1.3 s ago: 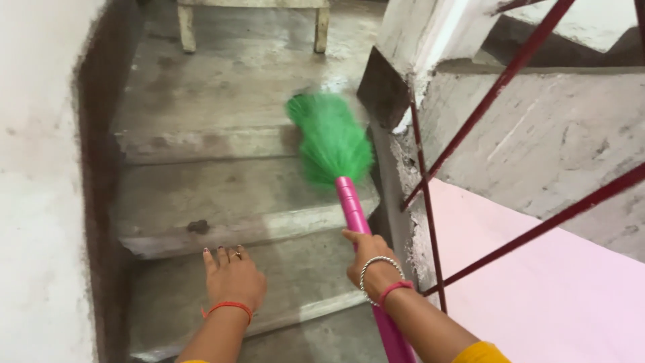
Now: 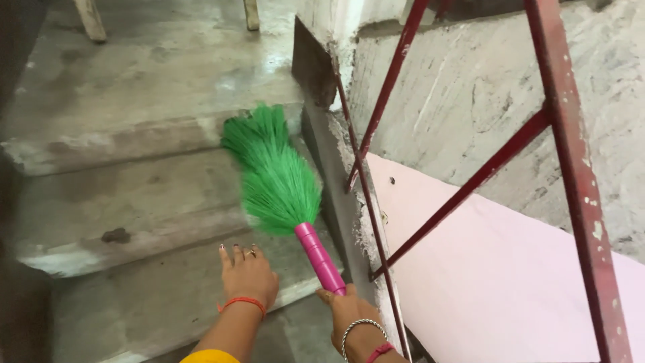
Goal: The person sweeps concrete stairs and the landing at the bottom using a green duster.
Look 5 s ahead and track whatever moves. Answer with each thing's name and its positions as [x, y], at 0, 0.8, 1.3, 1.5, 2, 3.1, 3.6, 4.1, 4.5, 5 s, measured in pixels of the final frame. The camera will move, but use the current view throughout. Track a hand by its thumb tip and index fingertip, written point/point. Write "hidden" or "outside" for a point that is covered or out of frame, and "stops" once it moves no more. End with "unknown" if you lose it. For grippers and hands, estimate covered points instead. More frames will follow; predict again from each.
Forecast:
green duster with pink handle: [302, 224] [284, 231] [304, 241] [253, 257] [279, 251] [262, 251] [285, 240] [322, 228] [276, 254] [279, 258]
left hand: [269, 272]/[252, 245] [230, 290]/[212, 261] [194, 321]/[183, 285] [181, 326]/[169, 289] [211, 313]/[197, 279] [221, 314]/[212, 279] [220, 315]/[205, 279] [238, 304]/[223, 269] [241, 302]/[225, 266] [220, 312]/[205, 275]
right hand: [348, 327]/[321, 291] [310, 319]/[300, 266] [326, 321]/[312, 283] [259, 355]/[255, 300] [317, 341]/[294, 299] [301, 299]/[276, 268] [286, 267]/[295, 268] [337, 263]/[328, 248] [313, 317]/[292, 278] [304, 335]/[288, 286]

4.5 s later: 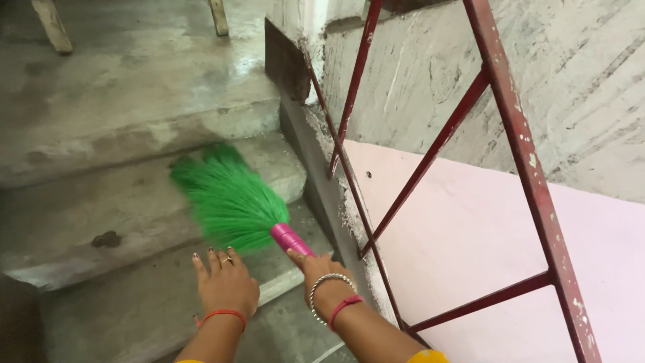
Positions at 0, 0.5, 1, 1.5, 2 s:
green duster with pink handle: [276, 228] [280, 232] [297, 225] [236, 253] [280, 226]
left hand: [247, 279]/[227, 248] [228, 290]/[209, 258] [224, 300]/[201, 266] [226, 300]/[206, 269] [198, 315]/[173, 284]
right hand: [317, 280]/[293, 249] [310, 296]/[291, 256] [324, 286]/[307, 245] [289, 313]/[258, 277] [306, 280]/[292, 241]

